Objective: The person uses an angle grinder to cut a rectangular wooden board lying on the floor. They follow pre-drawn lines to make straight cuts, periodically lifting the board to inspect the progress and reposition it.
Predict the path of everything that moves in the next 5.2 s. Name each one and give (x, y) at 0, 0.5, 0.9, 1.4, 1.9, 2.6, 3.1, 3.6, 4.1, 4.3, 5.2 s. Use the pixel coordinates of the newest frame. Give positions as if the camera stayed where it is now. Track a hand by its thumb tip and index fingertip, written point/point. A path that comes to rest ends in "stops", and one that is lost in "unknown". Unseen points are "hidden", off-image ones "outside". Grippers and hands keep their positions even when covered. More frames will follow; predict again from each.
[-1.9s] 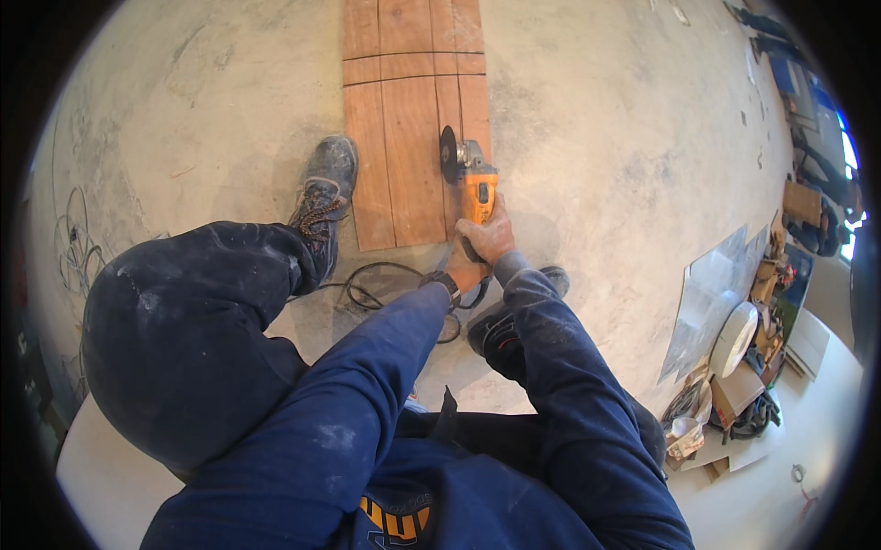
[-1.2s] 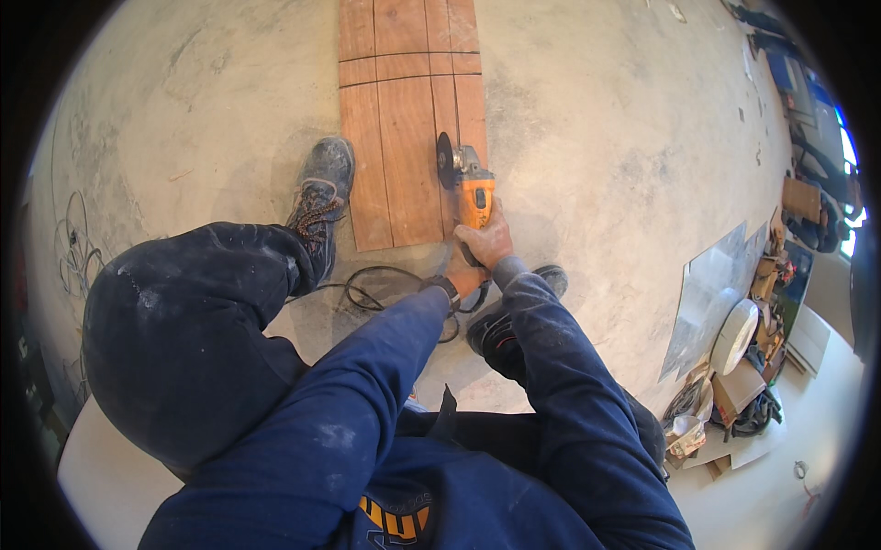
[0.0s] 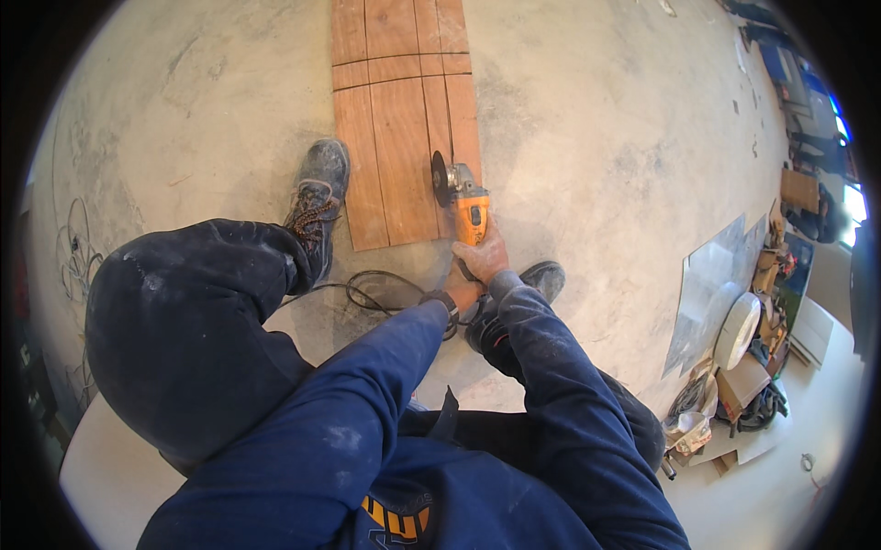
orange angle grinder: (471, 216) (471, 220) (474, 225) (474, 232) (472, 233) (472, 235) (472, 239) (471, 242) (473, 248) stops
left hand: (485, 282)/(488, 279) (490, 283)/(478, 261) (497, 288)/(481, 259) (487, 311)/(485, 300) (496, 296)/(486, 269) (493, 299)/(479, 269) (489, 298)/(479, 270) (492, 303)/(485, 278) (489, 305)/(483, 285) (490, 308)/(485, 288) (490, 314)/(480, 287)
right hand: (456, 244)/(476, 212) (456, 247)/(475, 217) (458, 252)/(480, 222) (457, 260)/(480, 229) (456, 260)/(475, 230) (454, 263)/(475, 233) (456, 267)/(474, 238) (457, 271)/(475, 242) (457, 277)/(475, 246) stops

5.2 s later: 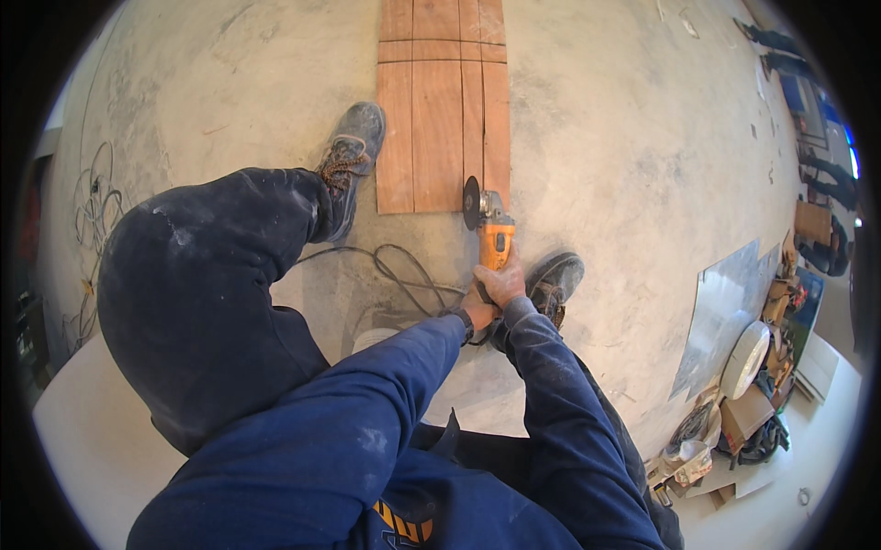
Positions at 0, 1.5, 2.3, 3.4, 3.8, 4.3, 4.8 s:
orange angle grinder: (496, 242) (546, 235) (511, 183) (533, 214) (522, 202) (522, 213) (521, 216)
left hand: (507, 307)/(499, 279) (517, 298)/(508, 250) (510, 253)/(491, 214) (486, 277)/(480, 223) (479, 265)/(462, 213) (487, 281)/(469, 229) (486, 286)/(475, 239)
right hand: (477, 267)/(498, 240) (545, 234)/(534, 233) (528, 176)/(503, 180) (499, 192)/(500, 202) (489, 182)/(493, 191) (486, 190)/(490, 197) (485, 200)/(498, 210)

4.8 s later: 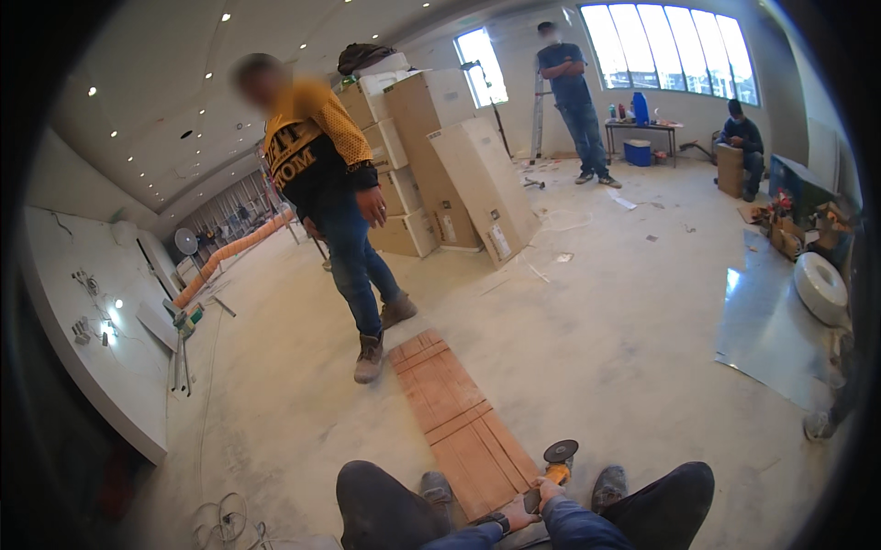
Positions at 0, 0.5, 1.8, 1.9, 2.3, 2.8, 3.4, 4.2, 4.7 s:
orange angle grinder: (555, 474) (558, 474) (559, 476) (560, 477) (565, 478) (569, 467) (543, 469) (575, 480) (561, 484)
rectangular wooden board with lines: (460, 423) (459, 422) (461, 425) (462, 424) (460, 422) (460, 423) (461, 422) (527, 407) (532, 404)
left hand: (548, 518)/(532, 504) (494, 500)/(495, 495) (514, 522)/(510, 520) (506, 513)/(502, 511) (495, 508)/(487, 511) (491, 505)/(467, 512) (484, 514)/(452, 516) (522, 504)/(506, 492) (537, 514)/(535, 506)
right hand: (532, 483)/(551, 484) (537, 482)/(553, 483) (541, 484)/(543, 485) (539, 482)/(542, 482) (545, 484)/(558, 486) (553, 474)/(563, 473) (531, 484)/(544, 473) (558, 488)/(573, 485) (538, 489)/(555, 491)

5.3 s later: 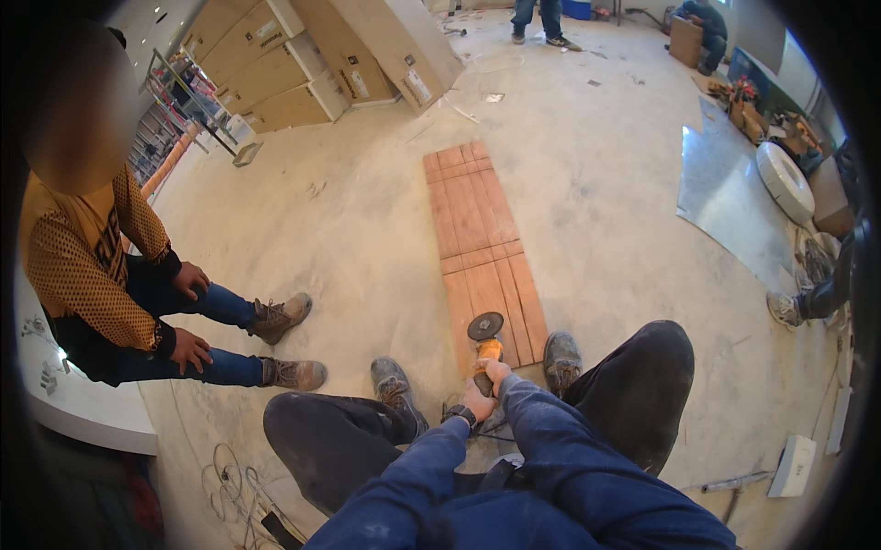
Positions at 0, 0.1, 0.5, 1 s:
right hand: (473, 364)/(477, 367) (473, 365)/(478, 368) (425, 330)/(430, 334) (429, 300)/(432, 297)

